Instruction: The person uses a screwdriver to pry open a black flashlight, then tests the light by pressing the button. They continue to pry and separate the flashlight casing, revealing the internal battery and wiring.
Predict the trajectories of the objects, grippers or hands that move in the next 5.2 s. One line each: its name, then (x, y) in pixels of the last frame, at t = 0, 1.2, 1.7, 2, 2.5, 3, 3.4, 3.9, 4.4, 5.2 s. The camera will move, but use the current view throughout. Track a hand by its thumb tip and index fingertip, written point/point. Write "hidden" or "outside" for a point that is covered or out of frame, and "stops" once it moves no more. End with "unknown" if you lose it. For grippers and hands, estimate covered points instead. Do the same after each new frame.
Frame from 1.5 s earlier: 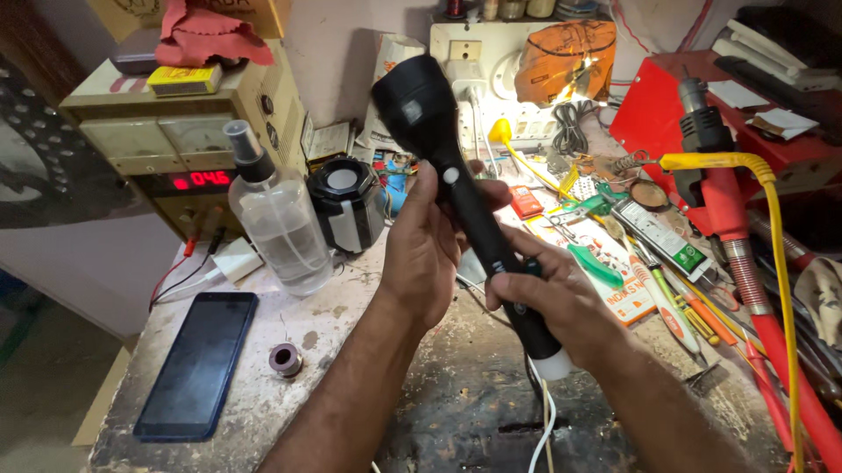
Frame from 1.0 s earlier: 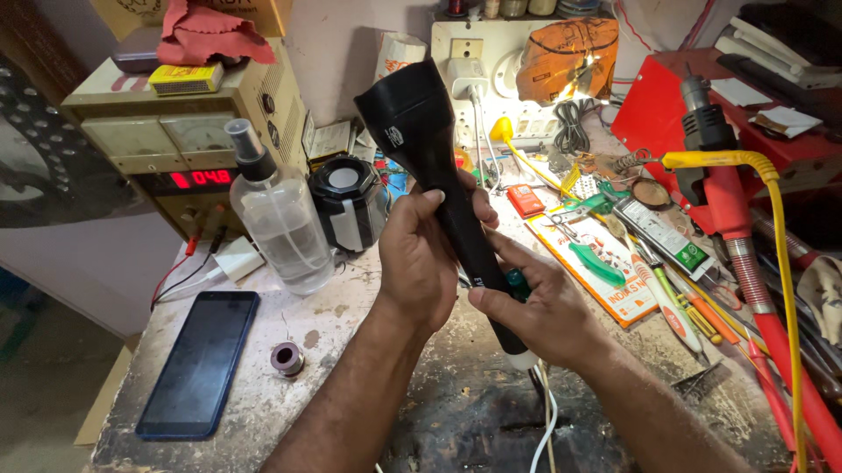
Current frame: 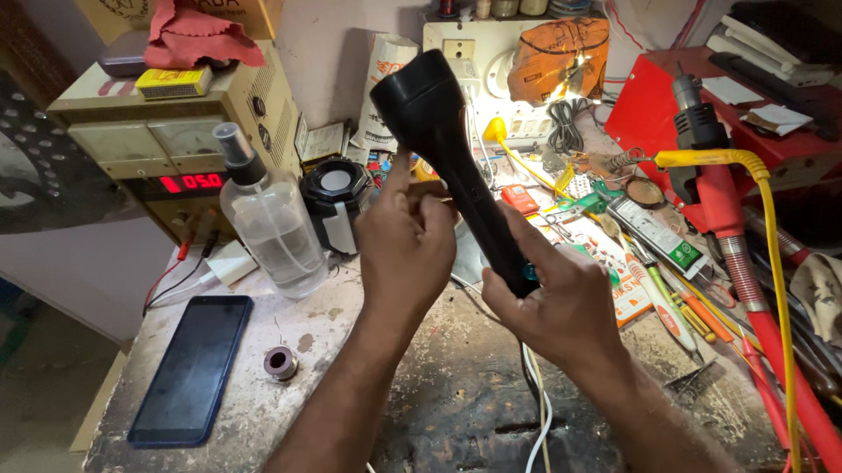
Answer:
black flashlight: (472, 201) (501, 242) (506, 240) (527, 232) (534, 222) (540, 220) (541, 218) (546, 219) (564, 209) (587, 208)
green-handled screwdriver: (530, 273) (578, 225) (625, 202) (564, 242) (565, 241) (571, 240) (572, 233) (572, 239) (600, 229) (620, 222)
left hand: (431, 190)/(407, 127) (519, 246)/(489, 159) (526, 249)/(497, 159) (556, 259)/(506, 196) (554, 253)/(525, 203) (558, 256)/(523, 212) (558, 256)/(520, 214) (563, 253)/(530, 214) (548, 253)/(552, 235) (550, 277)/(562, 250)
right hand: (489, 270)/(502, 193) (534, 214)/(538, 177) (578, 187)/(588, 161) (577, 190)/(526, 185) (584, 184)/(533, 168) (590, 183)/(540, 163) (603, 185)/(542, 166) (591, 189)/(543, 165) (607, 171)/(580, 154) (642, 156)/(606, 164)

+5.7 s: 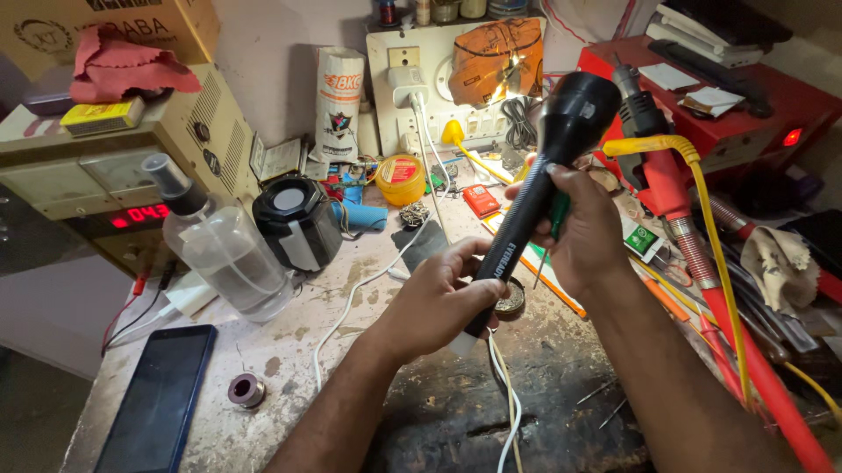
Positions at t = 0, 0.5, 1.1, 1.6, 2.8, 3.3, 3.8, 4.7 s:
black flashlight: (529, 210) (519, 205) (510, 207) (516, 218) (457, 255) (436, 264) (421, 271) (400, 276)
green-handled screwdriver: (556, 219) (550, 223) (541, 217) (547, 227) (495, 249) (490, 259) (513, 228) (491, 214)
left hand: (502, 286)/(507, 261) (496, 267)/(495, 253) (492, 264)/(489, 253) (490, 268)/(507, 262) (444, 226)/(463, 247) (436, 221)/(458, 241) (398, 205)/(450, 227) (359, 201)/(420, 214)
right hand: (558, 167)/(532, 169) (554, 173)/(528, 159) (545, 168)/(517, 161) (540, 165)/(528, 178) (477, 206)/(461, 208) (469, 218)/(451, 229) (514, 186)/(497, 171) (479, 221)/(520, 160)

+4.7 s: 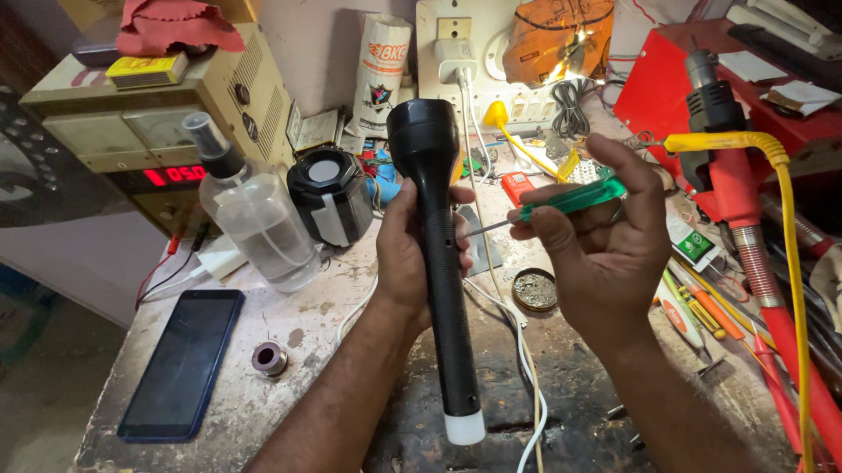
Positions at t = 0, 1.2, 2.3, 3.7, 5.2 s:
green-handled screwdriver: (553, 205) (530, 219) (524, 252) (502, 254) (506, 256)
left hand: (405, 180)/(467, 199) (412, 184)/(455, 215) (420, 183)/(478, 217) (422, 186)/(475, 220) (425, 188)/(484, 222)
right hand: (539, 212)/(593, 147) (550, 217)/(584, 196) (529, 267)/(589, 225) (512, 268)/(532, 243) (521, 281)/(517, 241)

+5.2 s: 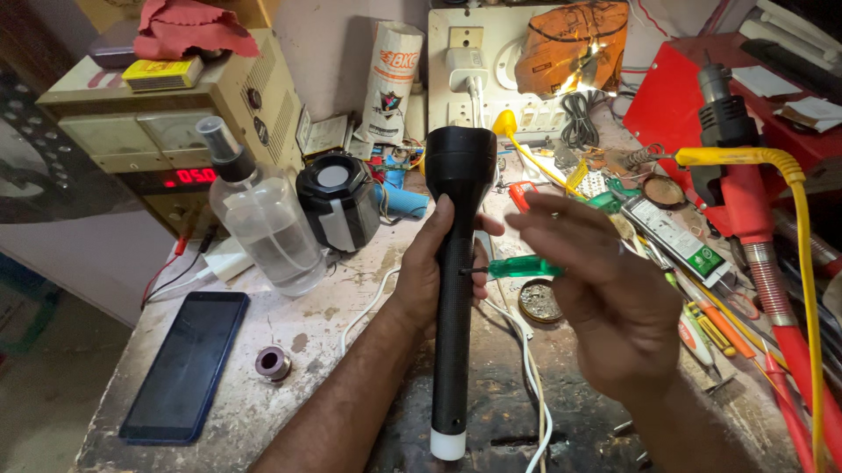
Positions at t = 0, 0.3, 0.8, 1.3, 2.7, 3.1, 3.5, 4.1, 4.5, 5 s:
black flashlight: (454, 285) (454, 285) (456, 287) (458, 289) (458, 287) (457, 287) (458, 282) (442, 279) (432, 271) (431, 274)
green-handled screwdriver: (518, 267) (519, 264) (528, 261) (593, 201) (541, 270) stops
left hand: (437, 197)/(494, 232) (437, 197)/(496, 232) (444, 200)/(498, 231) (465, 214)/(495, 228) (500, 302)/(487, 271) (498, 298)/(475, 265) (500, 286)/(488, 268) (478, 277)/(451, 267) (488, 287)/(447, 261) (480, 285)/(443, 263)
right hand: (534, 292)/(531, 253) (532, 299)/(539, 246) (530, 279)/(547, 222) (597, 186)/(618, 170) (524, 179)/(505, 205) (523, 190)/(502, 210) (548, 175)/(523, 194) (541, 179)/(523, 200) (544, 202)/(510, 182) (559, 215)/(519, 190)

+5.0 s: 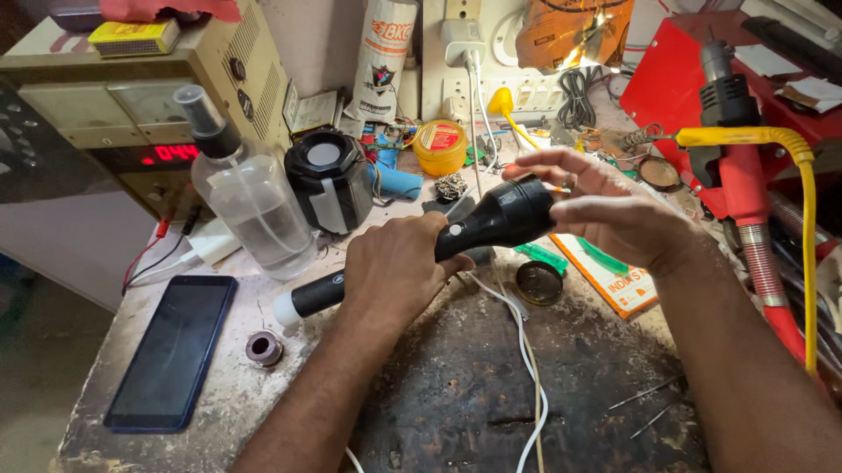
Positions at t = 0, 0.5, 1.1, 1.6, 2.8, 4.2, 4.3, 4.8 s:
black flashlight: (424, 255) (423, 260) (426, 260) (418, 260) (417, 249) (432, 236) (432, 237) (445, 240)
left hand: (475, 266)/(436, 244) (471, 290)/(444, 251) (471, 283)/(441, 246) (466, 284)/(435, 252) (460, 256)/(443, 227) (457, 231)/(453, 197) (459, 227)/(458, 197) (460, 219)/(464, 199)
right hand: (558, 193)/(515, 166) (533, 227)/(501, 194) (527, 197)/(497, 192) (541, 233)/(515, 187) (529, 243)/(507, 195) (480, 215)/(507, 157) (482, 213)/(508, 158) (487, 210)/(516, 154)

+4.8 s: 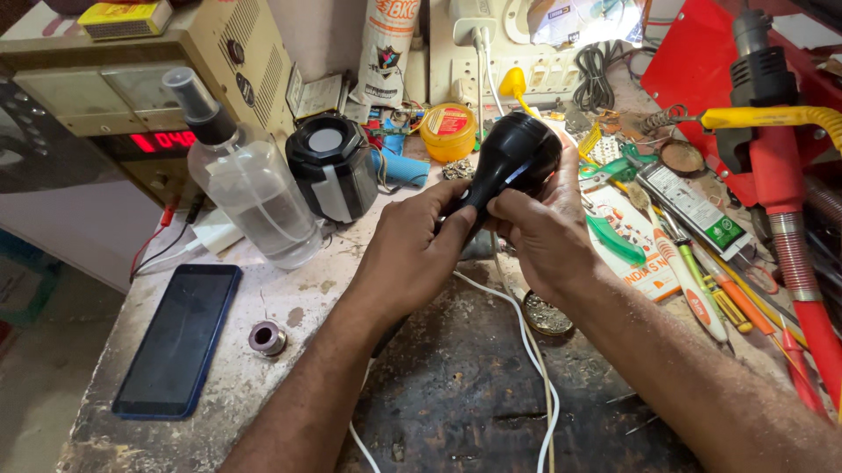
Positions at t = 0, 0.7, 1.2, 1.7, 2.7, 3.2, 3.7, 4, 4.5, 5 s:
black flashlight: (453, 234) (445, 249) (446, 258) (458, 252) (451, 250) (452, 254) (456, 255) (451, 249) (458, 257) (454, 263)
left hand: (469, 212)/(474, 190) (482, 240)/(476, 185) (475, 239)/(490, 201) (487, 232)/(491, 214) (480, 223)/(468, 194) (483, 227)/(469, 195) (487, 225)/(470, 195) (482, 219)/(484, 205) (491, 234)/(494, 220) (490, 236)/(483, 210)
right hand: (498, 201)/(530, 142) (563, 151)/(535, 101) (569, 138)/(523, 123) (564, 136)/(512, 125) (498, 194)/(477, 161) (491, 203)/(484, 158) (495, 198)/(485, 162) (504, 187)/(492, 143) (515, 179)/(518, 127) (511, 199)/(554, 110)

